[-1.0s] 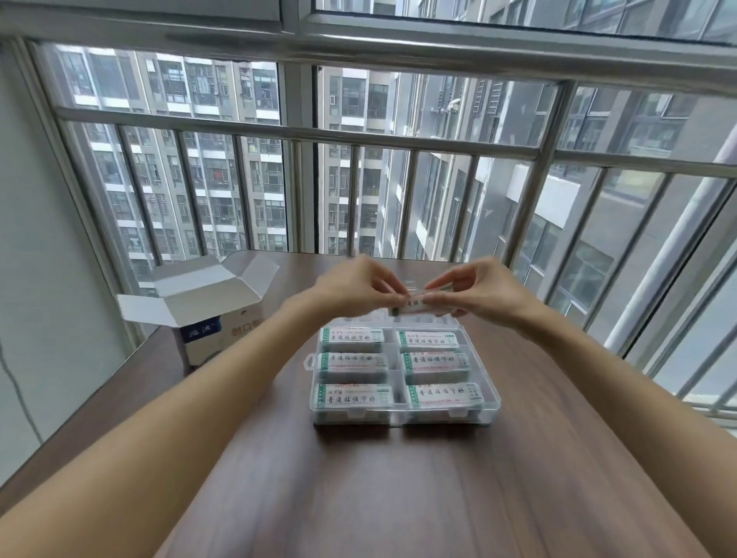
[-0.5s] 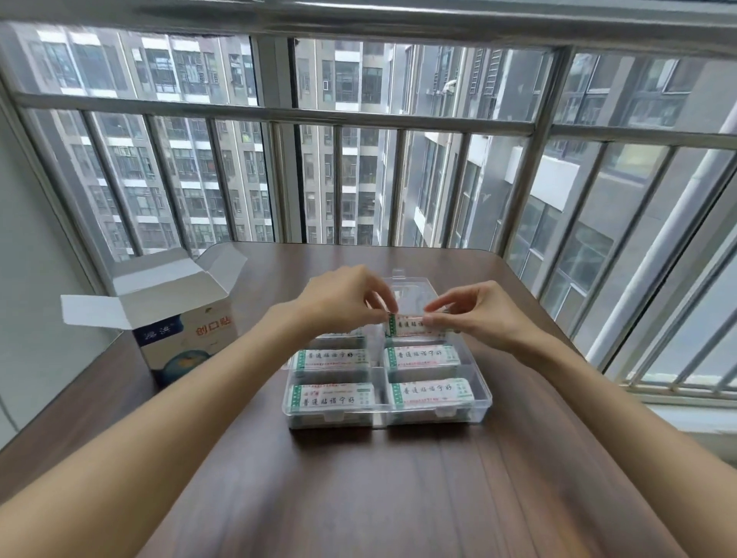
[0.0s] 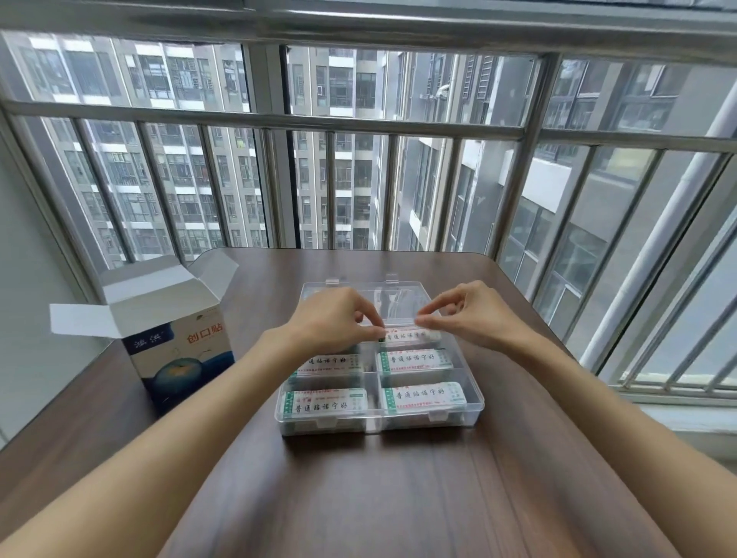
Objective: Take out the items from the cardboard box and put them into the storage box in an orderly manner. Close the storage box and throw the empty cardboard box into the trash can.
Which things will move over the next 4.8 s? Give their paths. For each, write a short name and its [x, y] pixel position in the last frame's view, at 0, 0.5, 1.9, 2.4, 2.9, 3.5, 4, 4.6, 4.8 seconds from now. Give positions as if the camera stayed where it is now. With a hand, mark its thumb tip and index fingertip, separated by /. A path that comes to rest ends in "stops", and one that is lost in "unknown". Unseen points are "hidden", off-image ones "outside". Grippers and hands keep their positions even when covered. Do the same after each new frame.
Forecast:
clear plastic storage box with hinged lid: [374, 368] [374, 368] [374, 368] [374, 368] [374, 368] [379, 359] [374, 342] [378, 380] [377, 379]
left hand: [393, 324]/[388, 322] [395, 326]/[390, 325] [396, 309]/[396, 310] [401, 322]/[390, 321] [308, 255]/[319, 267] [292, 297]/[301, 301] [276, 241]/[306, 252] [300, 375]/[314, 332] [301, 411]/[331, 373]
right hand: [412, 322]/[417, 318] [426, 333]/[444, 333] [422, 315]/[429, 315] [426, 315]/[434, 314] [438, 287]/[462, 293] [430, 303]/[427, 305] [453, 252]/[427, 267] [456, 372]/[437, 324] [457, 398]/[436, 361]

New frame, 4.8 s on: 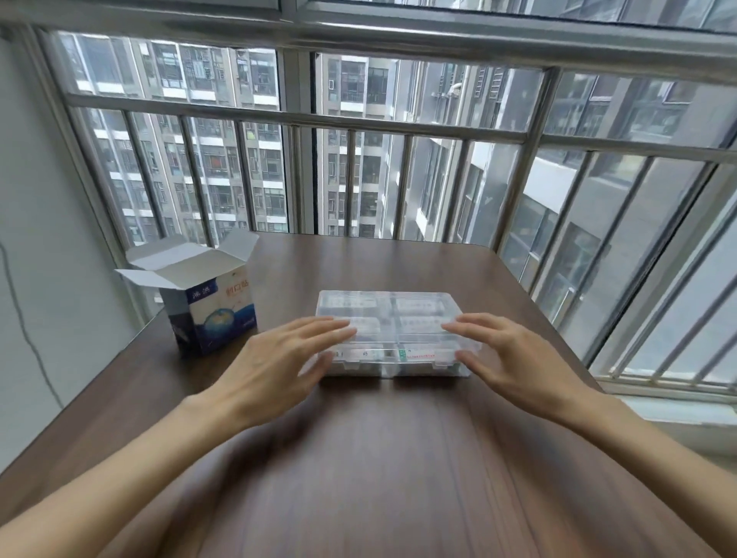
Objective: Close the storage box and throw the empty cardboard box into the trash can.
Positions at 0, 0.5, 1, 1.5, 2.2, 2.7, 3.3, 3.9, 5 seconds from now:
blue and white cardboard box: [207, 299] [207, 299] [207, 299] [207, 299] [207, 299] [207, 299] [211, 298] [380, 177] [719, 378]
left hand: [334, 352]/[356, 327] [353, 371]/[366, 328] [348, 370]/[364, 336] [362, 367]/[376, 323] [361, 365]/[370, 330] [372, 357]/[375, 329] [173, 247]/[195, 262] [359, 130]/[332, 159] [563, 369]/[545, 349]
right hand: [455, 351]/[440, 322] [451, 387]/[432, 334] [454, 386]/[429, 337] [438, 373]/[421, 327] [436, 373]/[422, 336] [431, 336]/[422, 338] [225, 245]/[226, 274] [413, 126]/[413, 157] outside

